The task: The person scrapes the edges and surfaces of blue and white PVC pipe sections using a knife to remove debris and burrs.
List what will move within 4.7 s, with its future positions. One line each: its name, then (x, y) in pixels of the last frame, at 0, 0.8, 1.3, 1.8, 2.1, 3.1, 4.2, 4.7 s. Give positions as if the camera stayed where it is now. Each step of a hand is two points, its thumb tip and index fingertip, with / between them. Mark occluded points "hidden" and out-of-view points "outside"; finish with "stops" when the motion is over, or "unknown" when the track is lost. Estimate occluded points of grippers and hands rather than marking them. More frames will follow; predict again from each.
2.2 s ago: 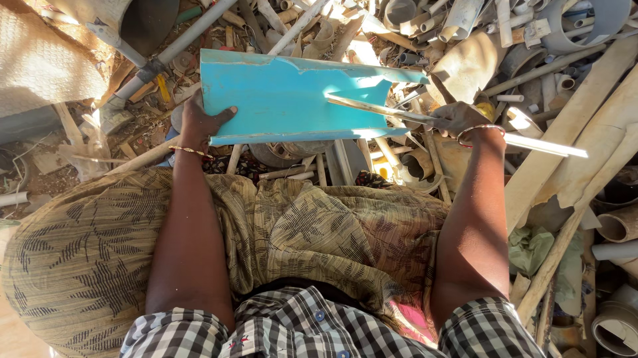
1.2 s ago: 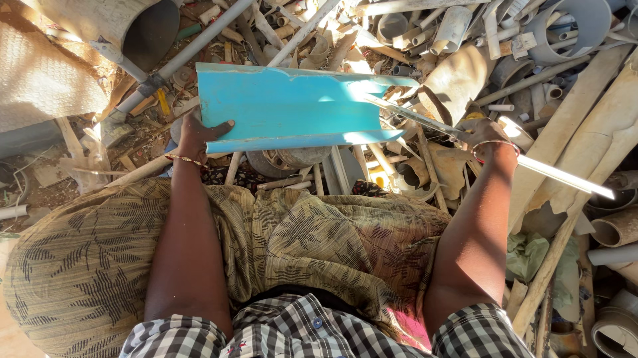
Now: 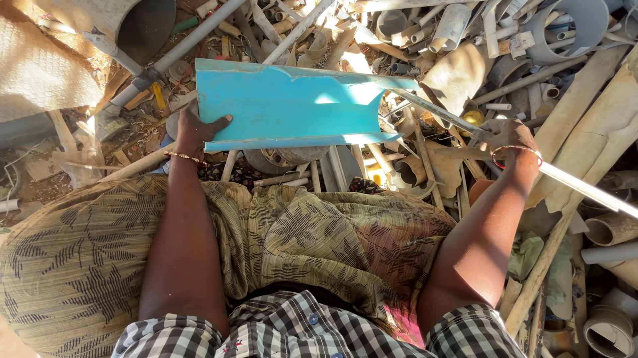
blue split PVC pipe section: (297, 106) (298, 115) (304, 122) (301, 119) (305, 120) (311, 113) stops
long thin white PVC strip: (518, 156) (506, 154) (461, 145) (439, 147) (417, 145) (371, 133) (359, 130) (353, 124)
left hand: (230, 119)/(212, 105) (230, 119)/(213, 99) (230, 117)/(219, 102) (223, 111)/(215, 103) (224, 112)/(215, 102) (227, 111)/(214, 102) (240, 125)/(222, 110) (242, 124)/(225, 113)
right hand: (478, 138)/(481, 136) (476, 154)/(478, 155) (417, 146)/(420, 148) (391, 147)/(397, 140) (380, 144)/(389, 148) (340, 129)/(349, 130) (330, 130)/(343, 133) (328, 122)/(340, 124)

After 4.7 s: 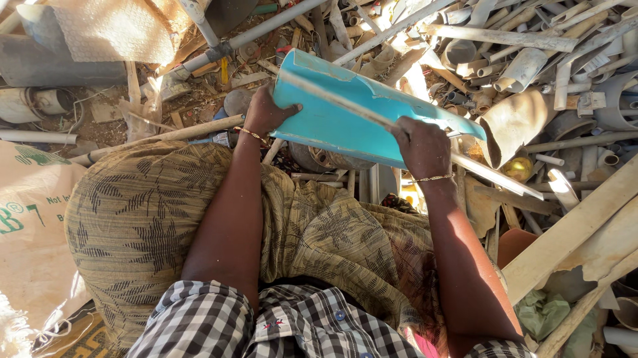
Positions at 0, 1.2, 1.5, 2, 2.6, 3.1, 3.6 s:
blue split PVC pipe section: (371, 113) (353, 94) (366, 101) (356, 68) (291, 118) (255, 111) (285, 111)
left hand: (298, 109)/(284, 94) (280, 103)/(268, 107) (249, 72)/(264, 72) (243, 106)/(271, 70) (265, 192)/(239, 104) (214, 173)/(212, 91) (266, 218)/(220, 82)
right hand: (389, 128)/(398, 133) (423, 143)/(429, 127) (446, 143)/(448, 135) (403, 133)/(378, 146) (383, 132)/(365, 147) (422, 176)/(460, 134) (393, 271)/(388, 211)

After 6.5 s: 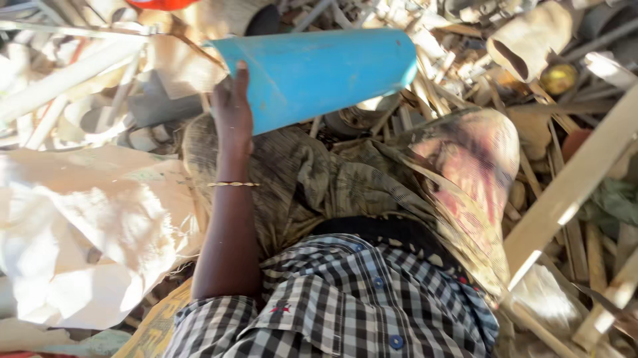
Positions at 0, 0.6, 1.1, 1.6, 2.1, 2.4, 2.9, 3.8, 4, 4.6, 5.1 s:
blue split PVC pipe section: (314, 77) (305, 80) (298, 80) (299, 79) (301, 80) (299, 80) (307, 80) (307, 81) (306, 77) stops
small knife: hidden (295, 107) (269, 133) (265, 134) (269, 132) (264, 143) (281, 133) (284, 124) (291, 127) (265, 146) (265, 138)
left hand: (240, 65)/(236, 100) (234, 75)/(241, 86) (215, 85)/(241, 85) (215, 90)/(240, 88) (223, 93)/(244, 88) (220, 93)/(246, 90) (226, 89)/(249, 87) (233, 98)/(257, 101) (280, 147)/(279, 120) (275, 145)/(269, 111) (276, 144)/(267, 109)

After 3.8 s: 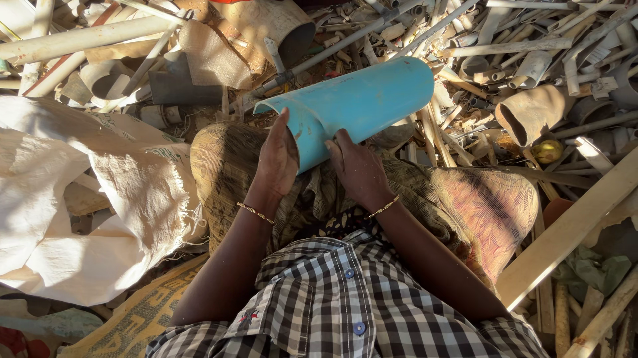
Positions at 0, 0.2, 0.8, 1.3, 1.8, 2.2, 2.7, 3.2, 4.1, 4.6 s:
small knife: (328, 138) (337, 140) (313, 154) (314, 147) (320, 147) (322, 134) (314, 136) (314, 132) (327, 135) (329, 134)
left hand: (286, 111)/(302, 118) (321, 159)/(320, 136) (315, 158)/(313, 126) (315, 156)/(312, 125) (315, 158)/(312, 125) (319, 158)/(313, 129) (316, 155)/(311, 126) (317, 155)/(311, 126) (323, 155)/(319, 142) (323, 155)/(318, 140)
right hand: (326, 147)/(339, 146) (330, 148)/(341, 138) (317, 162)/(323, 149) (314, 159)/(321, 144) (318, 154)/(324, 142) (326, 144)/(323, 151) (321, 142)/(326, 151) (317, 143)/(321, 150) (325, 149)/(335, 140) (330, 146)/(341, 132)

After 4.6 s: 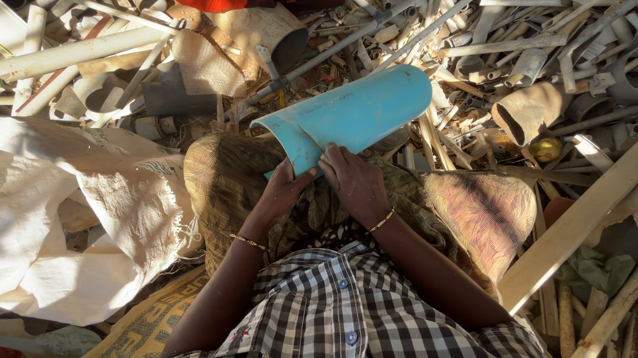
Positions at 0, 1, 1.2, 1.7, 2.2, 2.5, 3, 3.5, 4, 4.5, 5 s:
small knife: (320, 150) (359, 119) (319, 141) (365, 112) (364, 106) (363, 105) (304, 134) (311, 132) (312, 139) (338, 133) (343, 132)
right hand: (322, 162)/(332, 147) (349, 127)/(360, 124) (327, 146)/(338, 140) (360, 118)/(365, 128) (360, 114)/(369, 126) (362, 110)/(369, 125) (313, 139)/(327, 148) (319, 130)/(336, 147) (323, 138)/(336, 150) (339, 140)/(344, 149) (337, 147)/(346, 145)

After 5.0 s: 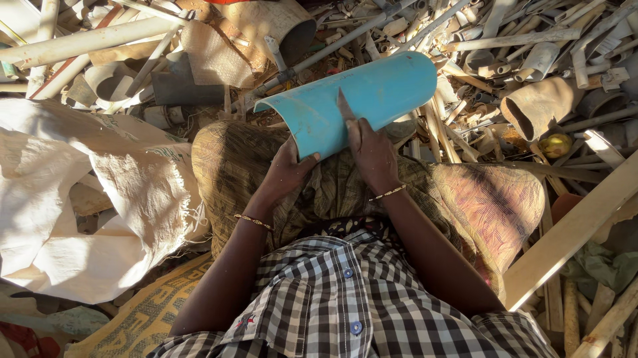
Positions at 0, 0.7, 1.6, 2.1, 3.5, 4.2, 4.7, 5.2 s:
blue split PVC pipe section: (351, 102) (350, 95) (352, 98) (351, 96) (338, 62) (396, 65) (388, 74) (391, 73)
small knife: (349, 116) (385, 88) (398, 83) (363, 97) (416, 80) (472, 107) (423, 88) (429, 84)
left hand: (319, 155)/(309, 130) (326, 144)/(317, 149) (327, 154)/(317, 154) (325, 154)/(315, 159) (296, 49)/(281, 63) (328, 47)/(325, 53) (335, 55)/(331, 64) (343, 56)/(336, 59)
right hand: (343, 132)/(351, 130) (383, 97)/(391, 101) (398, 86)/(400, 99) (365, 106)/(372, 112) (414, 86)/(419, 93) (482, 99)/(486, 102) (422, 92)/(425, 91) (430, 93)/(437, 86)

